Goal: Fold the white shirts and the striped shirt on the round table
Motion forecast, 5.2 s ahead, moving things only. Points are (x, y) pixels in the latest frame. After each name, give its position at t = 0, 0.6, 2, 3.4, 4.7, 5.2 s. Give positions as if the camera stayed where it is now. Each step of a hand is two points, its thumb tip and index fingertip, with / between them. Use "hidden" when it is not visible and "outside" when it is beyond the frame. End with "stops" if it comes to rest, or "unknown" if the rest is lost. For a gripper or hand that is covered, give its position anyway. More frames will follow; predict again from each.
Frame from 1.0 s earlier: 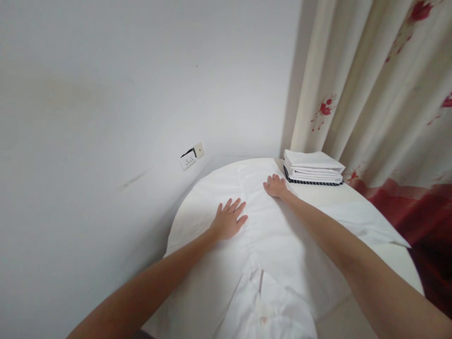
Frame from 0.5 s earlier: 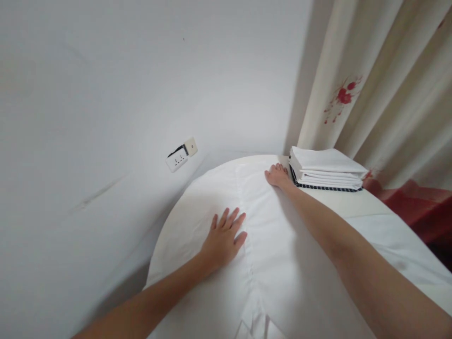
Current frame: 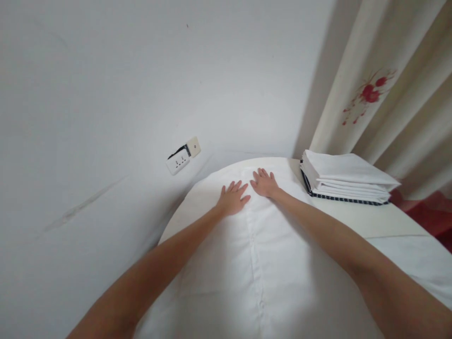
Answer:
white long-sleeved shirt: (254, 264) (258, 264) (264, 263) (263, 283) (262, 292) (262, 292)
left hand: (248, 197)/(246, 185) (249, 182)/(249, 172) (267, 301)/(262, 259) outside outside outside/(127, 304)
right hand: (253, 179)/(256, 171) (256, 177)/(256, 168) (278, 269)/(274, 236) (283, 277)/(278, 251) unknown

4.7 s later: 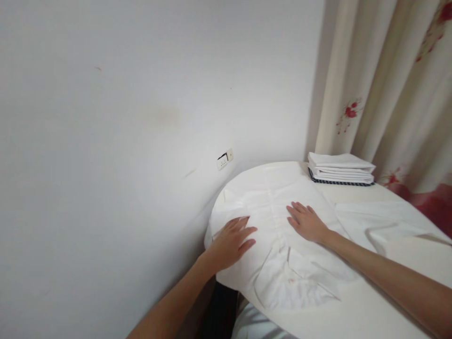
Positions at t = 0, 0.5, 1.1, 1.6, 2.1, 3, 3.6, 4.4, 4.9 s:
left hand: (250, 242)/(255, 230) (206, 229)/(207, 219) (209, 235)/(213, 231) (208, 237)/(213, 234) (196, 195)/(201, 186) (237, 242)/(245, 236) (236, 245)/(244, 240) (230, 208)/(227, 212) (219, 215)/(223, 211)

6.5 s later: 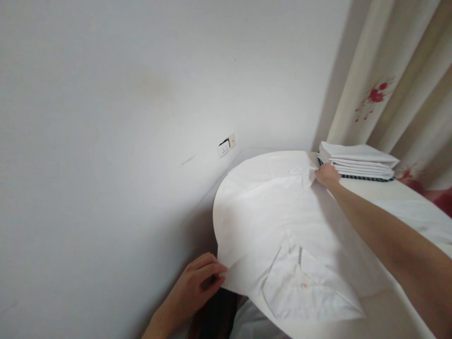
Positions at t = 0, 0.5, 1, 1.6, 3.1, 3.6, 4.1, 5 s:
white long-sleeved shirt: (287, 224) (288, 225) (288, 226) (287, 214) (287, 224) stops
left hand: (220, 272)/(223, 275) (227, 265)/(216, 291) (218, 253)/(219, 284) (227, 263)/(223, 277) (224, 259)/(223, 272) (223, 215)/(228, 209) (237, 227)/(236, 210) (219, 275)/(225, 275)
right hand: (316, 172)/(320, 171) (319, 175)/(323, 174) (319, 171)/(321, 168) (236, 221)/(230, 208) (280, 182)/(280, 175) (286, 180)/(286, 171) stops

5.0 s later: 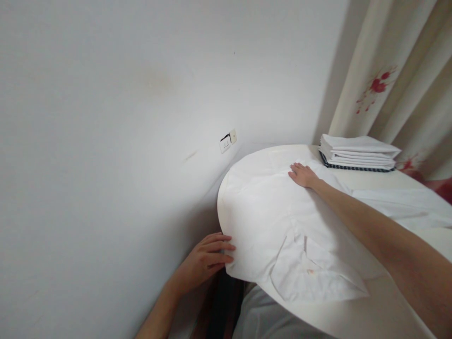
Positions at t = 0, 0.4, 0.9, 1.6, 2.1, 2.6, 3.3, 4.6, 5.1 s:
left hand: (228, 263)/(234, 264) (226, 259)/(227, 265) (227, 266)/(228, 269) (220, 267)/(221, 276) (226, 264)/(227, 272) (225, 266)/(225, 274) (230, 260)/(224, 280) (224, 268)/(224, 273) (222, 270)/(221, 282)
right hand: (290, 173)/(290, 167) (298, 166)/(297, 162) stops

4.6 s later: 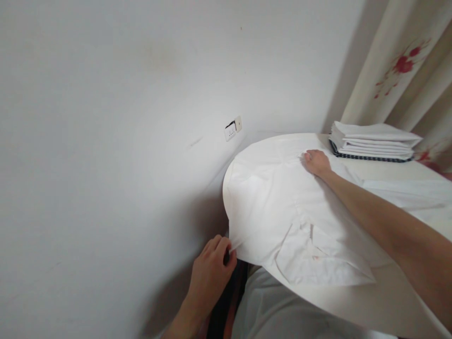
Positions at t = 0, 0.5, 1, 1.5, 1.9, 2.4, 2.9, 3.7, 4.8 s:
left hand: (229, 251)/(230, 256) (227, 253)/(227, 263) (234, 243)/(230, 258) (225, 202)/(232, 197) (241, 197)/(242, 187) (242, 196)/(242, 186) (242, 197)/(243, 186) (256, 213)/(261, 198) (246, 196)/(241, 185)
right hand: (306, 155)/(307, 153) (306, 154)/(307, 153) (305, 155)/(307, 153) (251, 190)/(245, 176) (263, 188)/(263, 175) (317, 155)/(322, 155) unknown

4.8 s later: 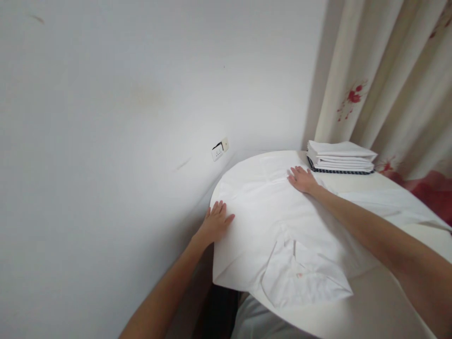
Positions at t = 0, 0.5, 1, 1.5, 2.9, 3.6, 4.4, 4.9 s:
white long-sleeved shirt: (282, 220) (278, 219) (275, 214) (274, 213) (276, 220) (271, 224) (266, 224) (265, 222)
left hand: (233, 216)/(229, 205) (249, 219)/(252, 206) (247, 216)/(250, 204) (247, 215)/(250, 204) (301, 193)/(303, 188) (287, 189)/(283, 180) (237, 166)/(237, 164) (239, 175)/(237, 172)
right hand: (288, 177)/(289, 171) (276, 198)/(274, 189) (397, 190)/(387, 190) (450, 223)/(434, 220) (353, 186)/(353, 183) (304, 182)/(292, 179) (324, 184)/(320, 185) (330, 188)/(325, 187)

